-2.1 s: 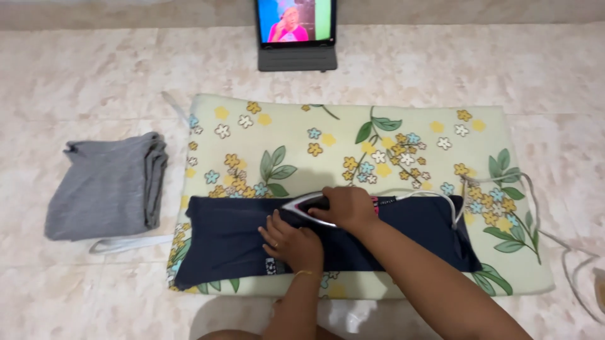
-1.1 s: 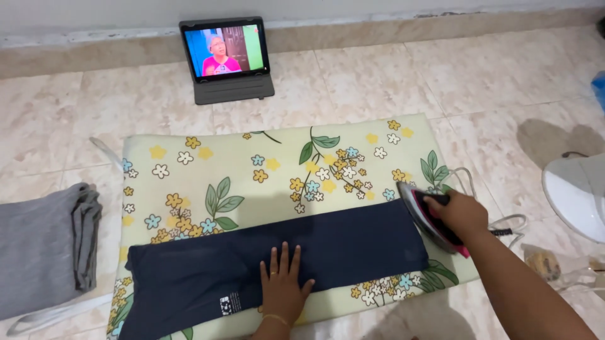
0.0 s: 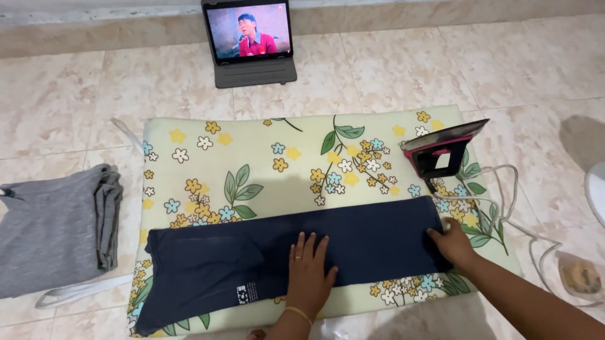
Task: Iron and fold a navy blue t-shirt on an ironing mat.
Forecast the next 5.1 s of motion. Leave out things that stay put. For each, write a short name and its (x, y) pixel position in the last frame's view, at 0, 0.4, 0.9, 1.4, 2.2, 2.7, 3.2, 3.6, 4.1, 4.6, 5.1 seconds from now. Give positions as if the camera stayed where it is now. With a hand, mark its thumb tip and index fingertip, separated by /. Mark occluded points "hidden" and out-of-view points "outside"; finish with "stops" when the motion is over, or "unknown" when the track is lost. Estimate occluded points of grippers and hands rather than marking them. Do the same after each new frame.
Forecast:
navy blue t-shirt: (295, 257) (265, 262) (253, 261) (249, 261) (247, 264) stops
black and pink clothes iron: (441, 153) (441, 153) (441, 153) (441, 153) (441, 153) (441, 153) (441, 153) (441, 153) (441, 153) (441, 153) (376, 193)
left hand: (333, 269)/(324, 238) (301, 234)/(314, 236) (286, 246)/(273, 235) (275, 244)/(261, 236) (272, 249)/(272, 240) (336, 284)/(330, 259) (280, 239)/(274, 237) (270, 244)/(257, 234) (288, 248)/(273, 226) (283, 240)/(263, 222) (274, 244)/(273, 226)
right hand: (432, 231)/(450, 218) (354, 251)/(352, 222) (351, 238)/(356, 221) (345, 232)/(349, 227) (325, 249)/(328, 216) (344, 207)/(344, 205) (311, 275)/(307, 256) (288, 290)/(288, 283) (308, 249)/(314, 219) (424, 175)/(461, 176) (376, 186)/(392, 183)

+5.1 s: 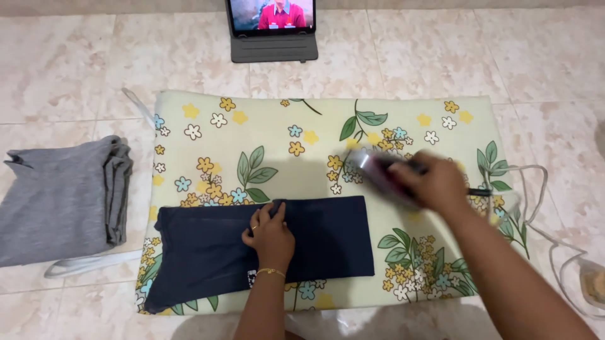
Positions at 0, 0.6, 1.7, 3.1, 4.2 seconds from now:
navy blue t-shirt: (262, 246) (262, 246) (262, 246) (262, 246) (267, 231)
black and pink clothes iron: (395, 178) (322, 212) (348, 251) (394, 160) (394, 160)
left hand: (283, 224)/(283, 206) (271, 219)/(266, 195) (283, 213)/(280, 197) (322, 228)/(305, 202) (270, 186)/(286, 199)
right hand: (393, 171)/(410, 169) (308, 209)/(328, 207) (332, 266)/(345, 251) (385, 196)/(408, 189) (309, 215)/(295, 203)

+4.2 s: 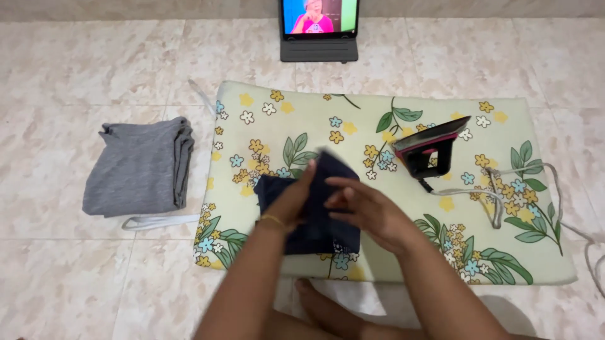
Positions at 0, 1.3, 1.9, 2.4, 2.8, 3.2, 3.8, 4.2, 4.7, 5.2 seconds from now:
navy blue t-shirt: (310, 208) (301, 222) stops
black and pink clothes iron: (430, 151) (430, 151) (337, 174) (297, 192) (321, 207) (325, 238) (420, 157) (445, 165) stops
left hand: (316, 167)/(327, 183) (318, 223)/(302, 186) (265, 233)/(256, 237) (263, 242)/(248, 241) (252, 238)/(245, 227) (285, 193)/(282, 179) (294, 206)/(280, 177) (281, 199)/(278, 183) (278, 200)/(278, 185) (275, 198)/(278, 187)
right hand: (352, 190)/(339, 182) (380, 191)/(404, 185) (334, 180)/(353, 166) (283, 194)/(299, 181) (309, 212)/(325, 200) (313, 259)/(326, 241) (439, 159)/(436, 165) (478, 184)/(465, 174) (473, 188)/(460, 179) (372, 203)/(375, 198)

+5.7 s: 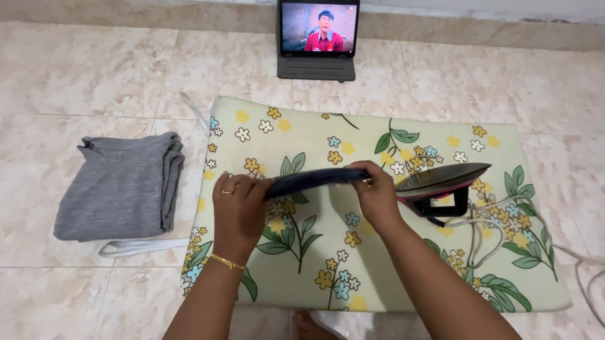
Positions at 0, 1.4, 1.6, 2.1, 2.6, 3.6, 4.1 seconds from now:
navy blue t-shirt: (312, 179) (309, 212) stops
black and pink clothes iron: (440, 191) (328, 181) (326, 172) (350, 217) (392, 247) (597, 216) (576, 208)
left hand: (259, 199)/(272, 185) (253, 171)/(251, 169) (250, 173)/(248, 170) (270, 203)/(269, 187) (311, 221)/(310, 197) (342, 252)/(343, 217) (304, 210)/(283, 188)
right hand: (350, 181)/(348, 171) (312, 177)/(328, 167) (311, 165)/(327, 157) (339, 219)/(351, 209) (386, 255)/(394, 242) outside (544, 205)/(560, 197)

